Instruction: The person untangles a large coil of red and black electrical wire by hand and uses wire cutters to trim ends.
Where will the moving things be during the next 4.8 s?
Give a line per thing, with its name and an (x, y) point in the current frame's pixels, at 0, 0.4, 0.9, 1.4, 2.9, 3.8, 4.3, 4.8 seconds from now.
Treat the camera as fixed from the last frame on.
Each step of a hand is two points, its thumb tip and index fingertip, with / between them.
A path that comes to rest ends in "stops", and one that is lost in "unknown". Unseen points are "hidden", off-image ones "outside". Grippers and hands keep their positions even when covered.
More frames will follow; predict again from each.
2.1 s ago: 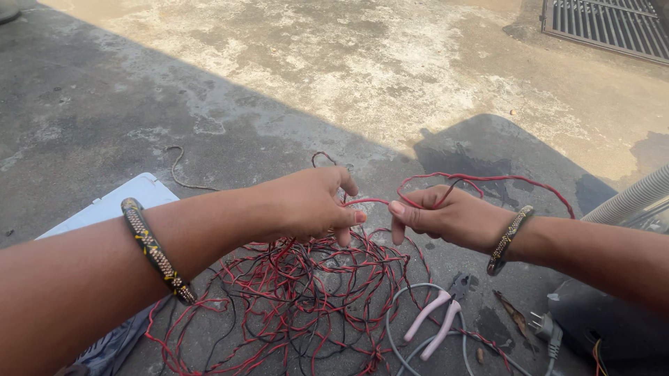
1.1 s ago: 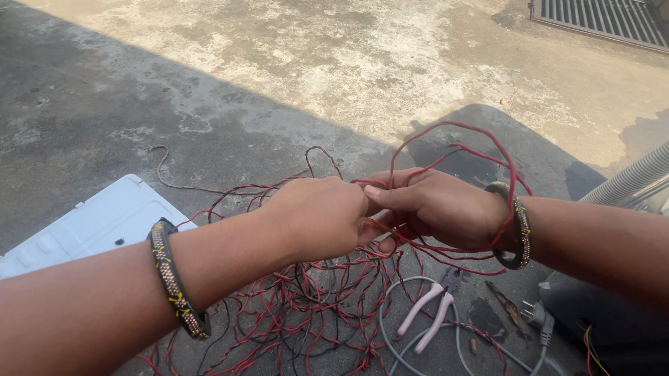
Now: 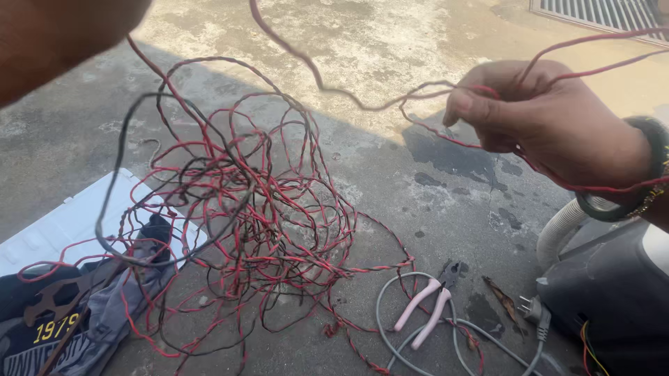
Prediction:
tangled red and black electrical wire: (251, 204) (292, 235) (298, 224) (294, 242) (290, 245) (301, 249) (297, 250) (288, 245)
left hand: (217, 83)/(214, 78) (266, 209)/(274, 200) (315, 258)/(311, 253) (332, 227)/(325, 227) (313, 176)/(300, 172) (268, 251)/(268, 205) (263, 251)/(272, 207) (230, 238)/(224, 227)
right hand: (462, 100)/(458, 129) (524, 54)/(520, 71) (405, 185)/(412, 179) (353, 210)/(345, 227) (553, 58)/(531, 61) (380, 176)/(389, 196) (437, 158)/(447, 175) (492, 164)/(504, 172)

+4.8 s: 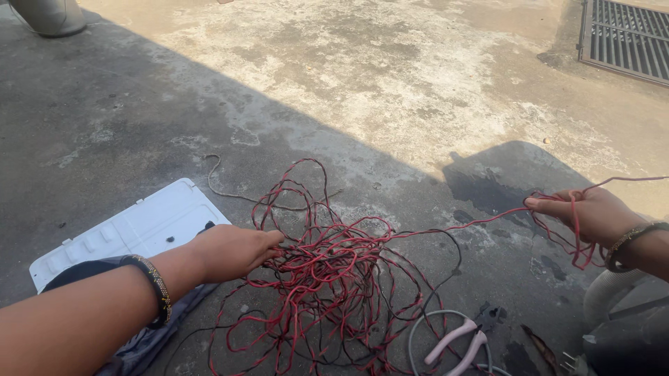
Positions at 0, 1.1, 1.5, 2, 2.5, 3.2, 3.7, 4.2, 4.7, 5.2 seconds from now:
tangled red and black electrical wire: (326, 269) (325, 269) (355, 276) (333, 280) (333, 292) (329, 300) (349, 286) (353, 300) (340, 251) (349, 266)
left hand: (275, 257)/(269, 247) (324, 236)/(324, 210) (363, 241)/(382, 217) (305, 251)/(308, 228) (323, 297)/(317, 260) (307, 280)/(306, 248) (356, 218)/(361, 201) (394, 211)/(384, 161) (326, 127)/(322, 85) (293, 105)/(306, 108)
right hand: (534, 206)/(545, 215) (466, 255)/(459, 252) (423, 168)/(410, 137) (399, 302)/(380, 289) (354, 254)/(349, 246) (357, 295)/(360, 275) (372, 229)/(376, 227) (374, 265)/(367, 260) (406, 105)/(408, 117) (438, 69)/(442, 92)

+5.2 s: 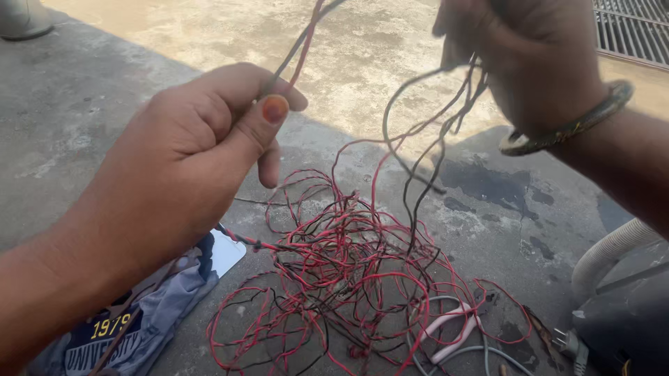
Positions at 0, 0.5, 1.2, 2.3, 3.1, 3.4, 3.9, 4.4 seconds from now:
tangled red and black electrical wire: (345, 266) (343, 281) (348, 292) (346, 301) (358, 306) (367, 311) (357, 302) (348, 302)
left hand: (275, 106)/(289, 109) (254, 156)/(256, 148) (332, 260)/(335, 267) (358, 266)/(351, 237) (368, 281)/(362, 194) (375, 265)/(374, 150) (369, 227)/(339, 155) (333, 222)/(318, 160)
right hand: (422, 60)/(427, 84) (436, 197)/(432, 204) (437, 287)/(432, 265) (413, 286)/(376, 269) (387, 260)/(391, 285) (391, 246)/(393, 258) (404, 234)/(408, 224) (399, 256)/(386, 243)

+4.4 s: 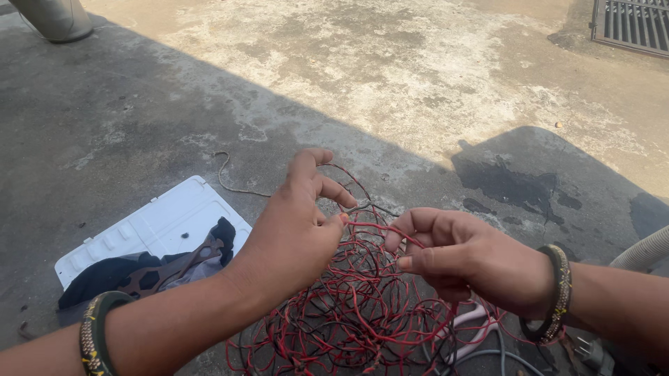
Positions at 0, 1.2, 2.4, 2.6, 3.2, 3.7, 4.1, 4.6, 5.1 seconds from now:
tangled red and black electrical wire: (353, 301) (363, 314) (367, 319) (368, 320) (361, 321) (361, 316) (345, 312) (341, 304) (348, 317)
left hand: (341, 220)/(327, 157) (388, 280)/(392, 193) (378, 282)/(372, 239) (382, 294)/(386, 240) (394, 292)/(452, 244) (362, 288)/(400, 230) (381, 310)/(444, 283) (377, 324)/(453, 286) (364, 292)/(396, 221)
right hand: (407, 256)/(395, 243) (397, 289)/(403, 313) (404, 294)/(397, 278) (407, 291)/(407, 285) (413, 290)/(403, 292) (410, 300)/(396, 296) (407, 316)/(404, 310) (404, 325)/(410, 335) (401, 307)/(402, 286)

